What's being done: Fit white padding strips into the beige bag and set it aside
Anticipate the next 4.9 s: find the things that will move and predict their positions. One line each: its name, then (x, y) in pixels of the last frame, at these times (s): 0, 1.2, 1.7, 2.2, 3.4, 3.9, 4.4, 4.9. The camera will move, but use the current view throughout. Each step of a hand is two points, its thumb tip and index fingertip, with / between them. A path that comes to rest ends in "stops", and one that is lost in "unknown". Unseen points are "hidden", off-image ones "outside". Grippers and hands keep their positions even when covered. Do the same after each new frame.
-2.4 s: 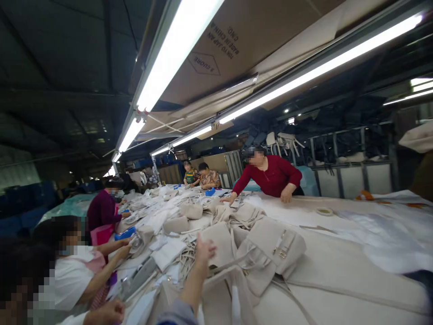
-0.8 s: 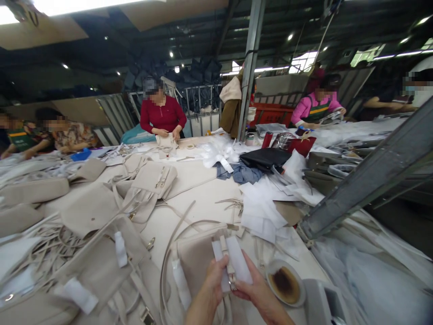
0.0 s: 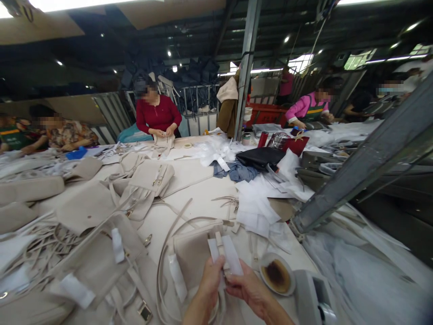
white padding strip: (225, 257) (232, 258) (233, 260) (234, 256) (233, 262) (233, 262) (226, 262) (222, 254)
right hand: (227, 275)/(225, 260) (230, 276)/(233, 254) (238, 271)/(235, 263) (236, 268)/(236, 265) (234, 274)/(234, 260) (233, 264)/(232, 258) (231, 286)/(226, 266) (226, 254)/(228, 265)

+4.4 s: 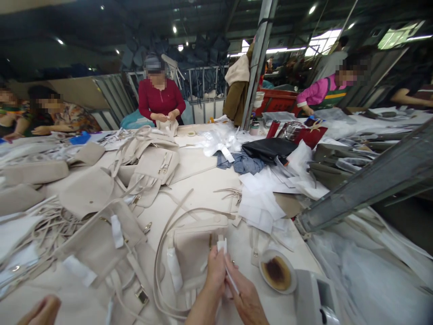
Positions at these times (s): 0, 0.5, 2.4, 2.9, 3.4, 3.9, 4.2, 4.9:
beige handbag: (198, 260) (197, 265) (197, 265) (197, 269) (198, 270) (195, 265) (195, 263) (194, 261)
white padding strip: (225, 257) (220, 249) (218, 264) (218, 260) (216, 252) (215, 250) stops
right hand: (228, 282)/(224, 260) (225, 250)/(226, 260) outside unknown

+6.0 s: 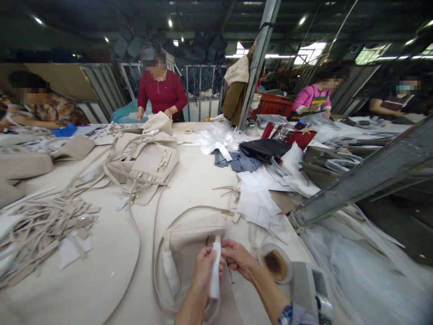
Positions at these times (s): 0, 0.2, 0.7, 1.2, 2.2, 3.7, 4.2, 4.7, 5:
white padding strip: (216, 269) (218, 270) (221, 274) (220, 269) (224, 265) (216, 257) stops
piece of clear tape: hidden hidden hidden hidden hidden outside (279, 309) (223, 282) (211, 279)
left hand: (217, 250)/(214, 251) (217, 251)/(211, 250) (218, 254)/(211, 250) (218, 258)/(217, 252) (226, 272)/(221, 267) (228, 278)/(221, 279) (222, 273)/(221, 275) (218, 277)/(217, 283) (209, 280)/(204, 263)
right hand: (219, 250)/(223, 247) (217, 250)/(222, 248) (225, 232)/(215, 247) (229, 249)/(220, 250) (228, 272)/(224, 266) (335, 324)/outside unknown

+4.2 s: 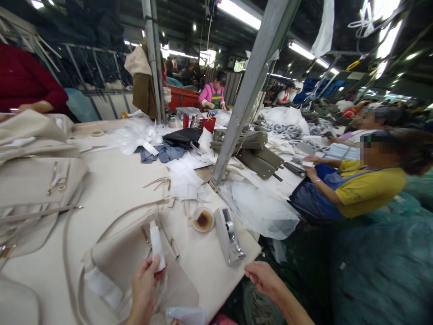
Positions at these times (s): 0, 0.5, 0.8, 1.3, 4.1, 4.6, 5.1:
beige handbag: (135, 271) (144, 269) (147, 265) (146, 267) (48, 204) outside outside
white padding strip: (157, 247) (162, 244) (164, 243) (164, 246) (68, 147) outside outside
piece of clear tape: (203, 250) (153, 262) (145, 268) (149, 267) hidden hidden hidden
left hand: (159, 257)/(158, 259) (153, 262)/(155, 268) (145, 271)/(138, 261) (143, 270)/(149, 265) unknown

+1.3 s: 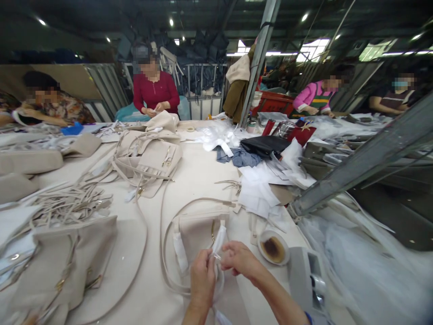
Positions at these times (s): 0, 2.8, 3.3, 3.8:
beige handbag: (202, 249) (162, 169) (134, 150) (134, 150)
white padding strip: (219, 241) (179, 135) (136, 134) (136, 134)
right hand: (224, 262)/(222, 253) (177, 158)/(179, 155) (230, 257)/(227, 256) (258, 209)/(243, 194)

